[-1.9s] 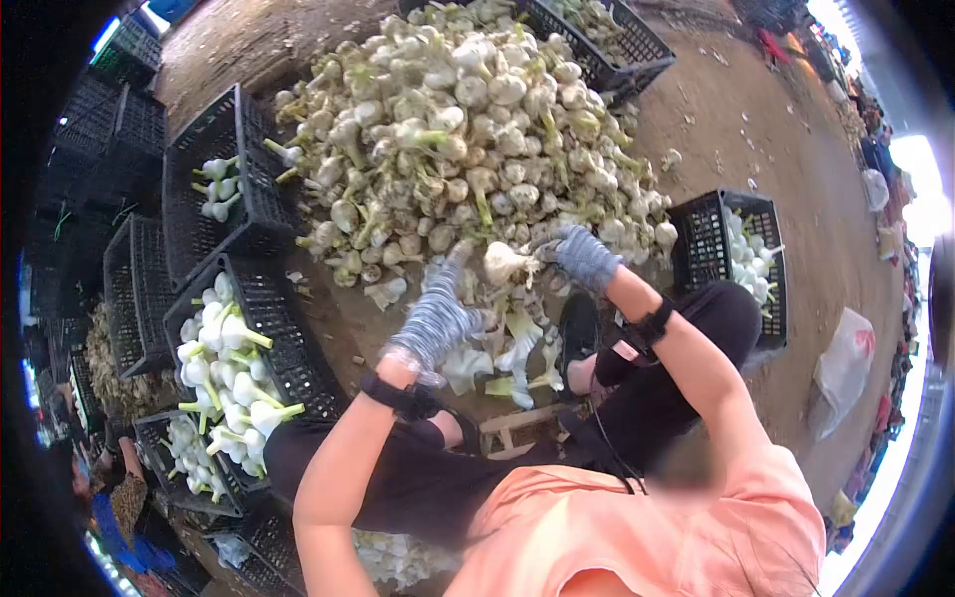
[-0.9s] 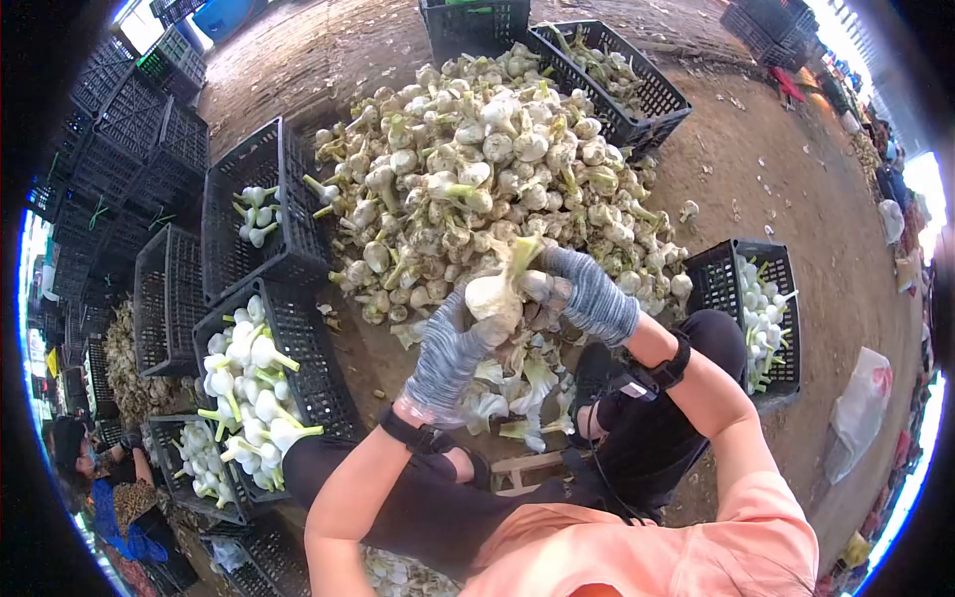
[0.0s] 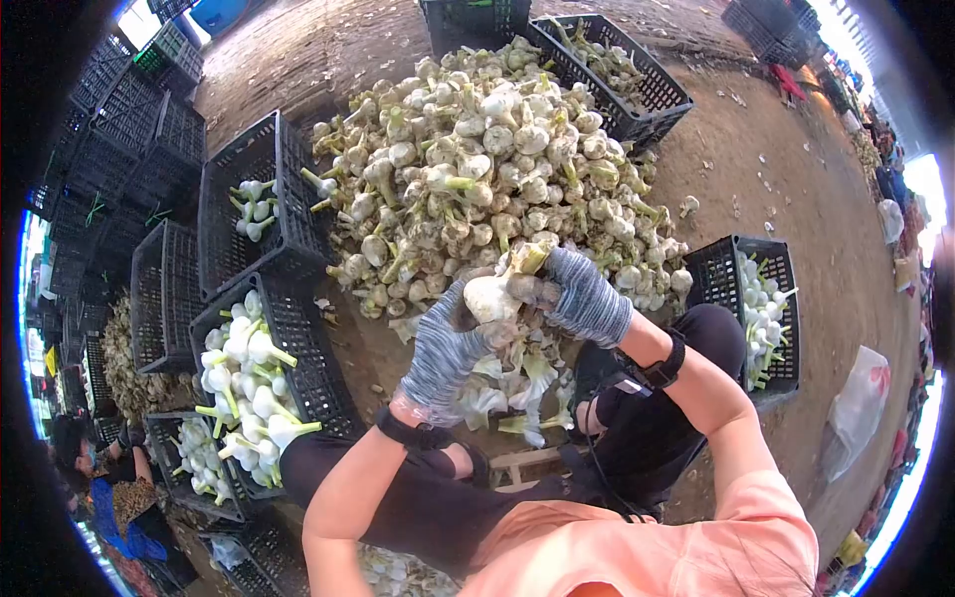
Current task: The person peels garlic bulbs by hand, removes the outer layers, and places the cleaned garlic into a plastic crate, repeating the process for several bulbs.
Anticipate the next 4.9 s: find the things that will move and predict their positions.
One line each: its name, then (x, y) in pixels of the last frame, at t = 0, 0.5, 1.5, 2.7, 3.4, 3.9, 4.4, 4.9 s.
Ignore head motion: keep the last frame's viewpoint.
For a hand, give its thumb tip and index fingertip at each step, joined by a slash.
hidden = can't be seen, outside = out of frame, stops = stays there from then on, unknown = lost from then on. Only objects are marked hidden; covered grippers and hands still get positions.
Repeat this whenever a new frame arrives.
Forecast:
garlic bulb with short stalk: (492, 296) (487, 305) (469, 305) (428, 261) (456, 283) (292, 229) (251, 170) hidden
left hand: (511, 324)/(496, 277) (452, 285)/(509, 288) (438, 260)/(466, 279) (384, 260)/(404, 258) (431, 278)/(431, 275) (261, 236)/(283, 220) (337, 226)/(359, 218) (511, 301)/(491, 251)
right hand: (513, 286)/(517, 270) (527, 302)/(520, 278) (506, 321)/(497, 305) (527, 383)/(527, 370) (520, 275)/(520, 265) (538, 283)/(551, 280) (604, 218)/(617, 212) (515, 265)/(515, 263)

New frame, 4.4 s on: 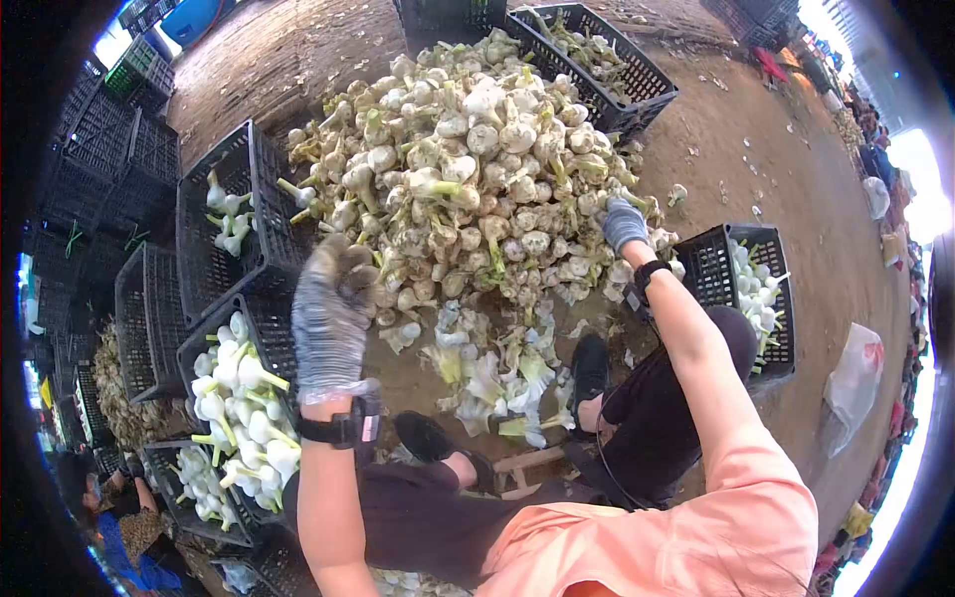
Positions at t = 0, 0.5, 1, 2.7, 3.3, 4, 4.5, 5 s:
garlic bulb with short stalk: hidden (498, 286) (484, 298) (449, 282) (467, 285) (486, 309) (486, 305) (516, 319)
left hand: (319, 252)/(342, 239) (514, 322)/(488, 267) (442, 294)/(488, 280) (417, 293)/(430, 265) (437, 289)/(440, 282) (461, 300)/(453, 292) (470, 300)/(458, 292) (492, 313)/(489, 305)
right hand: (595, 214)/(608, 207) (514, 280)/(512, 276) (519, 289)/(508, 267) (512, 368)/(500, 347) (514, 286)/(508, 278) (509, 285)/(508, 284) (505, 313)/(507, 284) (528, 351)/(512, 313)

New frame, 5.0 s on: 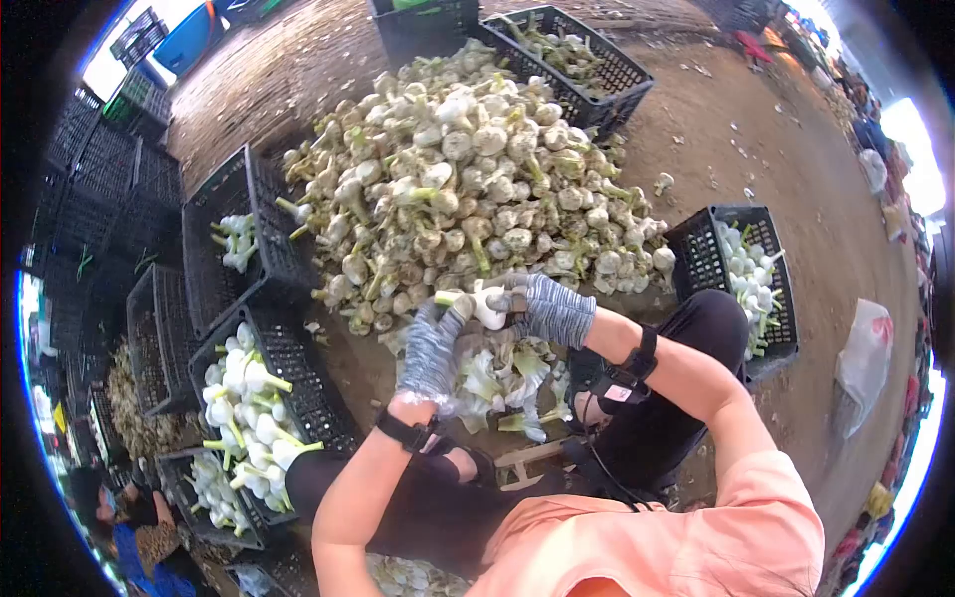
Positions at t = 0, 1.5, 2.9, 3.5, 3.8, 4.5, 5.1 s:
garlic bulb with green stalk: hidden (474, 295) (457, 305) (464, 297) (463, 293) (452, 297) (442, 303)
left hand: (462, 301)/(462, 295) (486, 321)/(466, 270) (413, 277)/(467, 297) (459, 299)/(456, 278) (431, 275)/(457, 277) (428, 288)/(435, 284) (407, 292)/(435, 280)
right hand: (501, 336)/(482, 301) (495, 282)/(495, 263) (493, 311)/(482, 299) (498, 303)/(483, 286) (503, 306)/(494, 302) (492, 307)/(478, 292) (489, 337)/(474, 342)

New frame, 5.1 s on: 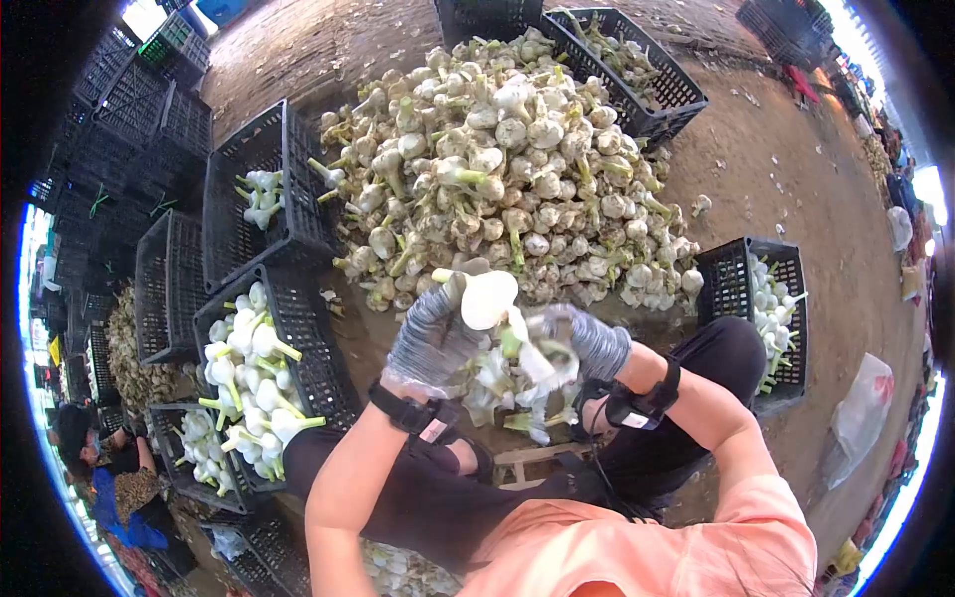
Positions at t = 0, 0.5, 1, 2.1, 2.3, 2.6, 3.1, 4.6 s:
garlic bulb with green stalk: (486, 297) (481, 286) (755, 277) hidden hidden hidden hidden hidden
large garlic bulb with long green stalk: (516, 222) (516, 222) (516, 222) (511, 289) (511, 291) (508, 298) (494, 314) (470, 288)
left hand: (455, 281)/(482, 271) (451, 278)/(464, 272) (477, 305)/(479, 295) (528, 332)/(496, 257) (531, 335)/(493, 261) (509, 333)/(505, 272) (459, 282)/(497, 292) (435, 288)/(453, 265)
right hand: (531, 340)/(511, 341) (499, 328)/(499, 310) (756, 289)/(738, 264) (534, 279)/(534, 263) (531, 274)/(532, 261) (542, 278)/(539, 263) (530, 315)/(515, 293) (541, 354)/(538, 341)

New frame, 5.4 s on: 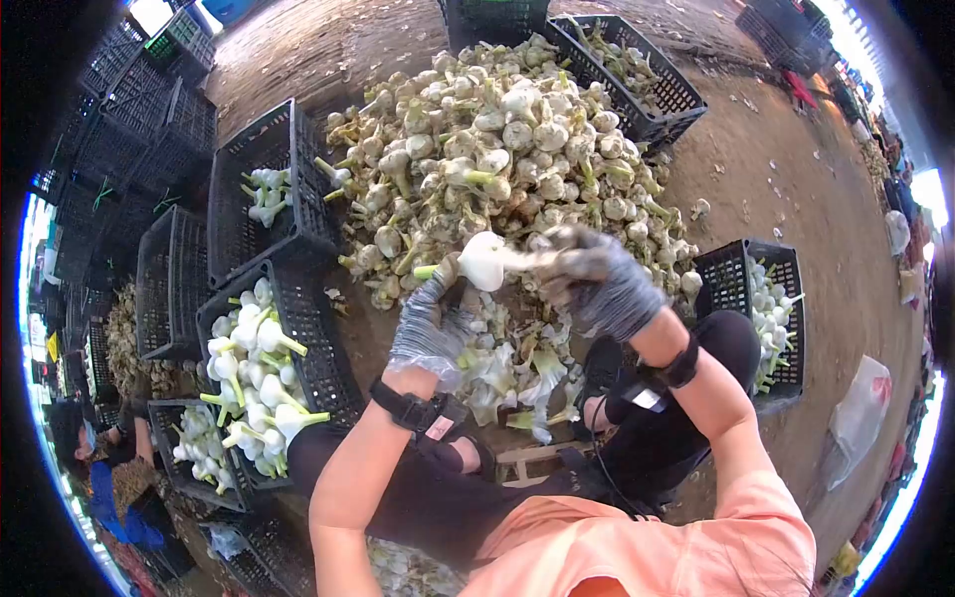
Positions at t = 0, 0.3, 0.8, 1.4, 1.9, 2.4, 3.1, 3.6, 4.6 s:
large garlic bulb with long green stalk: (479, 261) (466, 262) (271, 182) stops
small garlic bulb with thin green stalk: hidden hidden hidden (492, 272) (502, 281) (490, 287) (507, 298) (501, 295) (486, 270)
left hand: (446, 265)/(453, 267) (431, 264)/(438, 265) (230, 231)/(248, 217) (496, 289)/(474, 258) (497, 286)/(505, 260) (487, 285)/(476, 284) (490, 294)/(500, 283) (475, 284)/(489, 269) (462, 270)/(469, 259)
right hand: (572, 257)/(559, 247) (546, 338)/(534, 320) (505, 244)/(517, 235) (500, 248)/(506, 262) (529, 277)/(528, 268) (527, 285)/(522, 277) (529, 303)/(522, 299) (542, 303)/(517, 273) (595, 289)/(578, 258)

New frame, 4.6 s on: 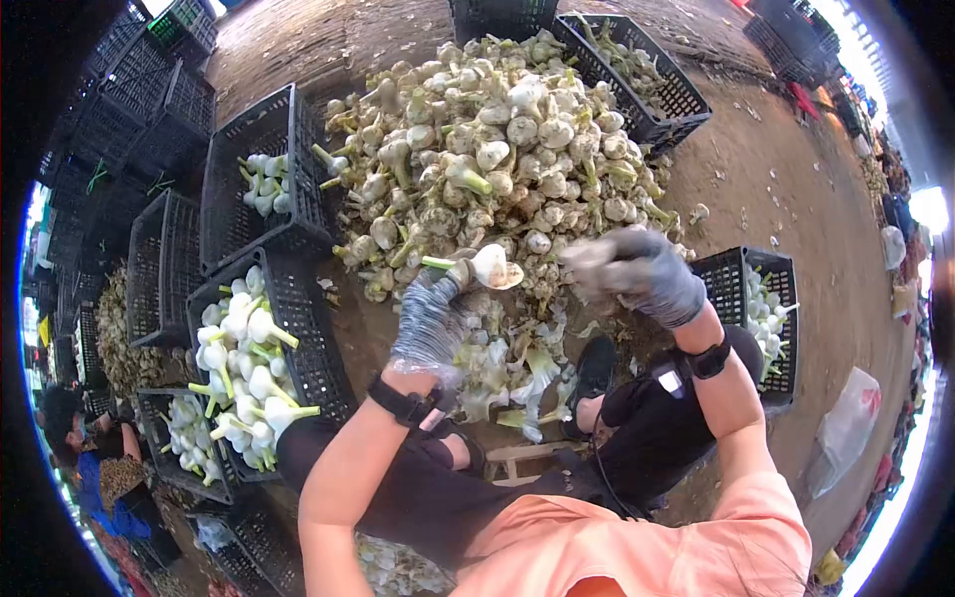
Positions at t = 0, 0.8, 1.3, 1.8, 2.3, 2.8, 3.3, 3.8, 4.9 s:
small garlic bulb with thin green stalk: (488, 267) (501, 277) (669, 278) hidden hidden hidden hidden hidden hidden
garlic bulb with dry brown stalk: hidden hidden hidden hidden (521, 278) (532, 293) (533, 296) (519, 304) (518, 303)
left hand: (463, 266)/(471, 255) (480, 279)/(486, 267) (536, 325)/(534, 307) (531, 320)/(533, 311) (538, 304)/(514, 251) (553, 323)/(529, 269) (534, 302)/(538, 277) (502, 286)/(522, 301) (520, 298)/(512, 282)
right hand: (602, 293)/(584, 260) (539, 332)/(541, 301) (685, 280)/(668, 269) (588, 218)/(588, 203) (546, 265)/(543, 253) (551, 275)/(550, 268) (558, 287)/(555, 266) (547, 301)/(549, 290) (559, 292)/(554, 279)

